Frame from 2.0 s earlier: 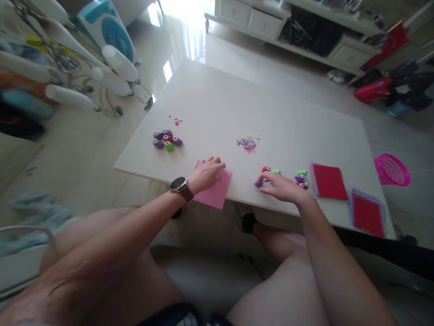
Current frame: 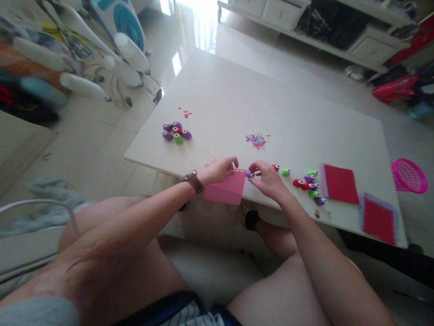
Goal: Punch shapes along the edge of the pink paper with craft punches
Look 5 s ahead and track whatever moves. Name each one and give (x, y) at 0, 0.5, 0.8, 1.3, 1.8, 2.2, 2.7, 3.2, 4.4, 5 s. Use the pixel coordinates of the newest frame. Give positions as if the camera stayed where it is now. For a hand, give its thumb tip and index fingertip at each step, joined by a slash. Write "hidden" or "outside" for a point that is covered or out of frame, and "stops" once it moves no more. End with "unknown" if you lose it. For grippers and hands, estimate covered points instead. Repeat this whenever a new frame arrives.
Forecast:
pink paper sheet: (225, 186) (224, 188) (224, 192) (223, 193) (223, 193) (223, 191) (223, 192) (223, 192) (218, 190) (218, 190)
purple craft punch: (250, 173) (245, 179) (245, 181) (244, 181) (243, 180) (243, 180) (243, 180) (254, 177) (254, 182) (258, 181)
left hand: (234, 171)/(237, 169) (233, 173)/(237, 170) (233, 175)/(236, 174) (233, 177)/(235, 179) (233, 176)/(235, 179) (233, 177)/(235, 179) (233, 177)/(234, 179) (232, 178)/(234, 180) (227, 179)/(230, 173) (225, 180)/(226, 178)
right hand: (250, 177)/(249, 174) (246, 180)/(244, 179) (245, 182)/(242, 182) (243, 180)/(245, 180) (243, 180)/(244, 180) (243, 181)/(246, 180) (243, 181)/(247, 178) (257, 181)/(254, 180) (254, 185)/(243, 182) (261, 169)/(258, 161)

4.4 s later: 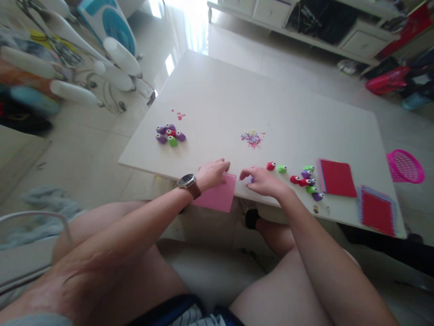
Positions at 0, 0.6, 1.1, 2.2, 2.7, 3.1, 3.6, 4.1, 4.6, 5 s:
pink paper sheet: (216, 191) (215, 191) (218, 186) hidden hidden hidden (223, 177) (221, 182) (221, 187) (221, 190)
purple craft punch: (252, 180) (255, 180) (255, 179) (192, 154) (188, 142) (183, 141) stops
green craft punch: (282, 169) (282, 169) (282, 169) (282, 169) (282, 169) (282, 169) (280, 170) (278, 172) (254, 175) (254, 174)
right hand: (251, 184)/(240, 181) (257, 168)/(254, 160) (256, 180)/(253, 178) (195, 157)/(190, 155) (190, 150)/(184, 136) (216, 159)/(211, 155) (275, 161)/(272, 157) (281, 175)/(277, 171) (260, 178)/(254, 175) (259, 177)/(252, 176)

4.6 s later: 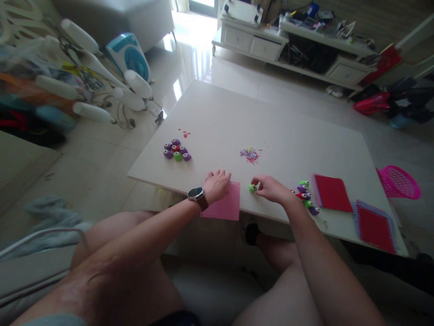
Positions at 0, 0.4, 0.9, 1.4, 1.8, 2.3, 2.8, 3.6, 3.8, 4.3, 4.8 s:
green craft punch: (253, 188) (252, 188) (248, 182) (247, 182) (247, 182) (247, 182) (243, 189) stops
left hand: (227, 190)/(228, 182) (226, 192)/(229, 186) (230, 178)/(230, 184) stops
right hand: (258, 191)/(252, 189) (258, 191)/(251, 190) (252, 186)/(249, 183) (250, 185)/(249, 183) (251, 185)/(249, 183) (250, 185)/(248, 183) (245, 191)/(242, 190) (243, 192)/(243, 193) stops

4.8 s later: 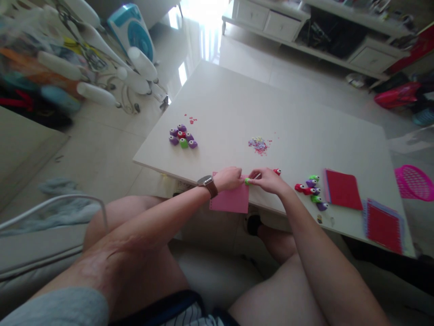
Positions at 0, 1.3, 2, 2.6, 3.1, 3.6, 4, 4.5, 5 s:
pink paper sheet: (230, 194) (229, 193) (229, 193) (229, 193) (229, 193) (230, 193) (229, 193) (232, 185) (237, 180)
green craft punch: (248, 182) (251, 181) (260, 180) (258, 178) (260, 180) (261, 179) (260, 180) (260, 177) (251, 170)
left hand: (243, 178)/(239, 181) (245, 177)/(238, 179) (235, 186)/(238, 179) (234, 185)/(238, 179) (235, 185)/(239, 179) (235, 186)/(239, 179) (235, 186)/(240, 179) (241, 179)/(244, 179) (252, 173)/(250, 166)
right hand: (247, 181)/(248, 182) (251, 184)/(253, 178) (263, 182)/(255, 179) (261, 181)/(251, 177) (261, 183)/(252, 181) (262, 178)/(254, 171) (263, 182)/(259, 174) (263, 179)/(258, 178) (252, 177)/(249, 172)

